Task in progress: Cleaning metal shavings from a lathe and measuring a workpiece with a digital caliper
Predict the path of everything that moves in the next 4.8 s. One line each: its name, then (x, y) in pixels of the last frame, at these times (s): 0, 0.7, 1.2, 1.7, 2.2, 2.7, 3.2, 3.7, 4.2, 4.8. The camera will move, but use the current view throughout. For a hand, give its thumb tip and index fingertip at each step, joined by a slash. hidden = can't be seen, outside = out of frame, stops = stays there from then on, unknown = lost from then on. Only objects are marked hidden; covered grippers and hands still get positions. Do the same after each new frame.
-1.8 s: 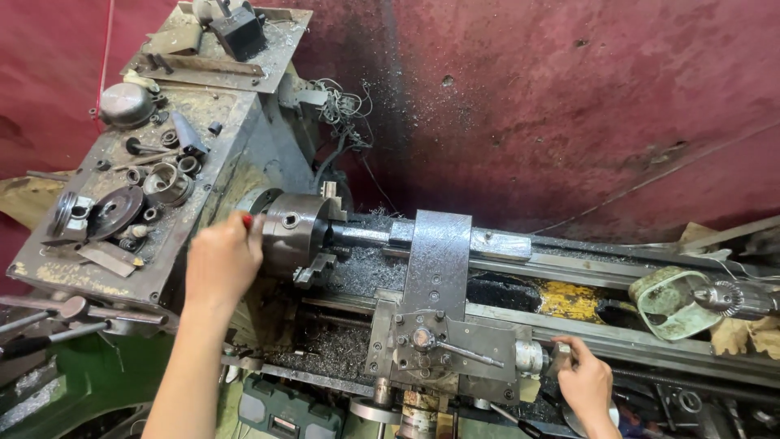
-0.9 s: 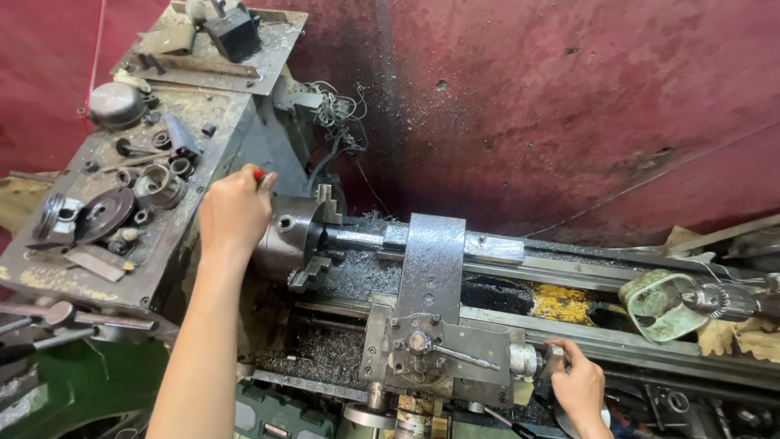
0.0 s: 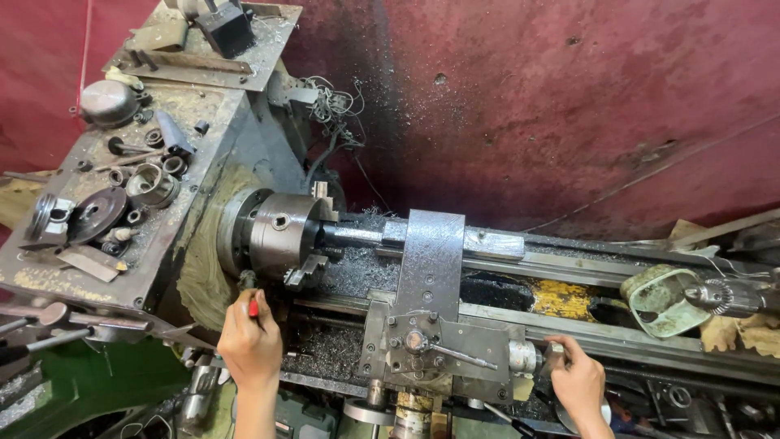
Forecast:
red-handled brush: (251, 296) (235, 287) (228, 288) (217, 295) (231, 307) (204, 285) (229, 286) (216, 239) (227, 261) (238, 205)
left hand: (258, 294)/(252, 293) (232, 289)/(230, 287) (221, 290)/(221, 288) (213, 286)/(215, 290) (227, 301)/(232, 303) (205, 285)/(206, 275) (231, 287)/(228, 283) (223, 235)/(217, 228) (232, 250)/(220, 249) (241, 196)/(231, 193)

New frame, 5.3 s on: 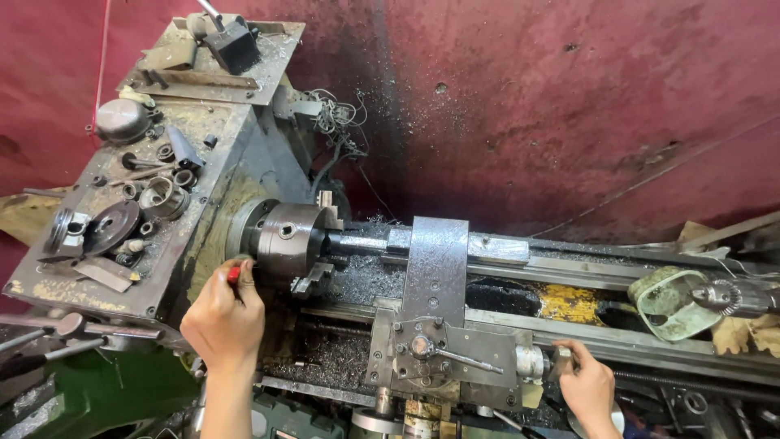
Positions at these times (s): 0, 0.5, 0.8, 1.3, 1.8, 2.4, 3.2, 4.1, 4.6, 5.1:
red-handled brush: (235, 271) (259, 218) (253, 242) (232, 231) (239, 238) (226, 257) (233, 236) (228, 239) (221, 242) (222, 248)
left hand: (245, 261)/(240, 265) (268, 209)/(259, 205) (262, 232)/(251, 236) (243, 222)/(236, 235) (249, 231)/(242, 235) (230, 249)/(232, 247) (235, 227)/(234, 232) (229, 229)/(232, 236) (223, 233)/(226, 240) (224, 235)/(226, 241)
right hand: (572, 367)/(556, 345) (571, 365)/(556, 347) (572, 366)/(556, 346) (571, 362)/(558, 349) (574, 369)/(556, 347) (560, 314)/(557, 306) (326, 188)/(331, 186) (318, 200)/(327, 198) (317, 196)/(333, 190) (273, 270)/(309, 270)

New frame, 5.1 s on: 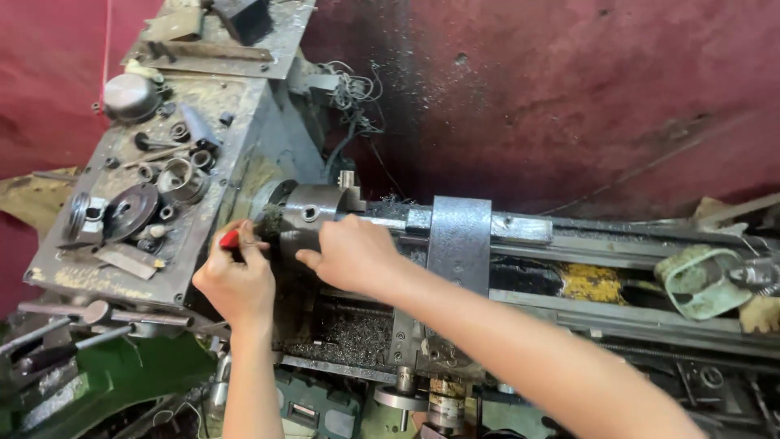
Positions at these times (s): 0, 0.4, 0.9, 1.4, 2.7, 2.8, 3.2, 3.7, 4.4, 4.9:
red-handled brush: (245, 234) (245, 236) (244, 235) (232, 237) (242, 213) (249, 205) (253, 252) (253, 211) (256, 201) (255, 219)
left hand: (246, 220)/(248, 227) (243, 222)/(248, 230) (242, 222)/(246, 228) (229, 223)/(235, 232) (243, 202)/(242, 211) (249, 194)/(247, 200) (264, 242)/(260, 239) (253, 204)/(255, 206) (259, 193)/(259, 194) (262, 213)/(261, 212)
right hand: (300, 256)/(334, 254) (330, 269)/(319, 291) (325, 267)/(308, 284) (333, 288)/(326, 298) (332, 351)/(334, 327) (345, 378)/(338, 354) (548, 350)/(531, 343) (595, 313)/(593, 312) (588, 311)/(584, 312) (588, 312)/(584, 313)

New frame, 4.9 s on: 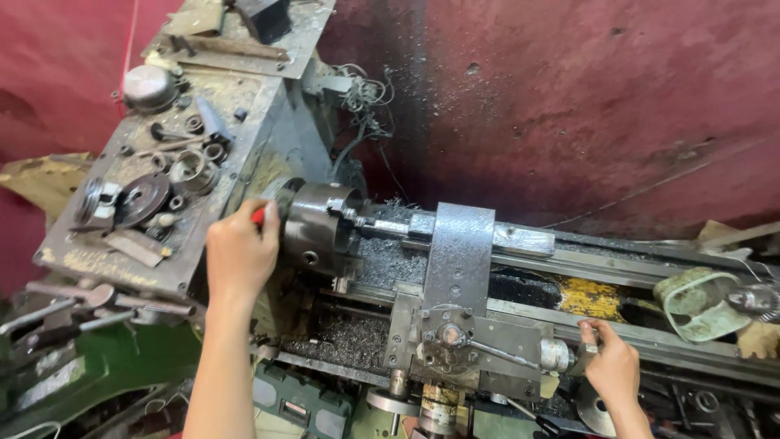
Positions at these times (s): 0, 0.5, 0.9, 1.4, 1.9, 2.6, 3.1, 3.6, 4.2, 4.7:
red-handled brush: (263, 213) (261, 199) (256, 220) (265, 197) (270, 194) (260, 233) (260, 219) (254, 206) (265, 171) (265, 202)
left hand: (271, 208)/(270, 206) (263, 192)/(268, 197) (256, 215)/(259, 217) (270, 190)/(266, 205) (278, 190)/(276, 197) (269, 229)/(267, 245) (267, 213)/(269, 215) (263, 201)/(261, 217) (275, 163)/(270, 179) (269, 195)/(267, 203)
right hand: (586, 326)/(582, 327) (487, 360)/(491, 343) (485, 355)/(481, 342) stops

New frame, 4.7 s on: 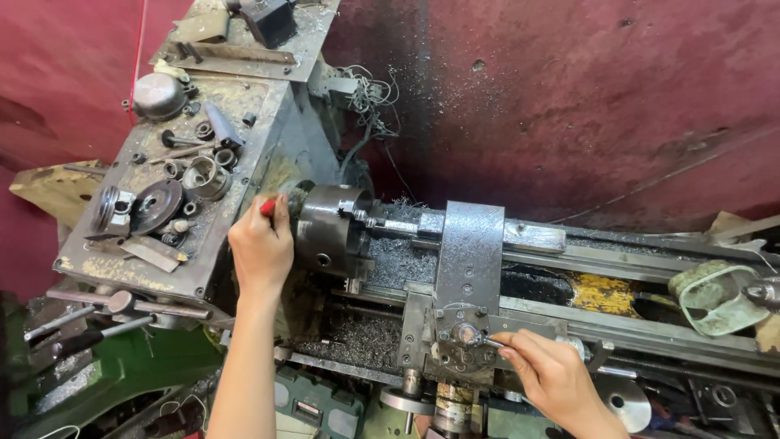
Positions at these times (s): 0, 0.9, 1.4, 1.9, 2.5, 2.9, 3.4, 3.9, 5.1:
red-handled brush: (277, 206) (278, 177) (284, 197) (275, 216) (276, 198) (280, 234) (275, 256) (279, 185) (277, 186)
left hand: (280, 199)/(278, 207) (288, 170)/(286, 182) (289, 191)/(285, 200) (287, 213)/(278, 235) (281, 190)/(285, 197) (290, 228)/(288, 228) (285, 251)/(286, 260) (285, 178)/(286, 187) (286, 179)/(283, 195)

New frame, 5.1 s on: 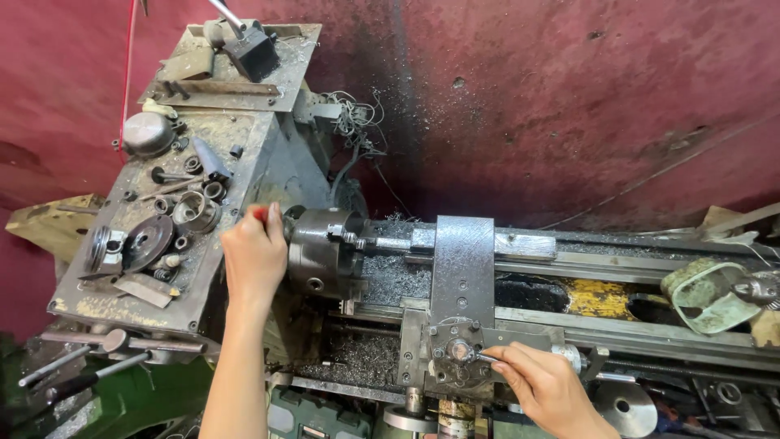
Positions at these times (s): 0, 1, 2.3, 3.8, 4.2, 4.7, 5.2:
red-handled brush: (266, 215) (266, 193) (252, 245) (259, 216) (305, 254) (268, 225) (284, 229)
left hand: (274, 207)/(272, 222) (264, 176)/(276, 190) (254, 234)/(262, 244) (256, 204)/(268, 212) (317, 247)/(318, 254) (257, 207)/(278, 224) (278, 219)/(287, 228)

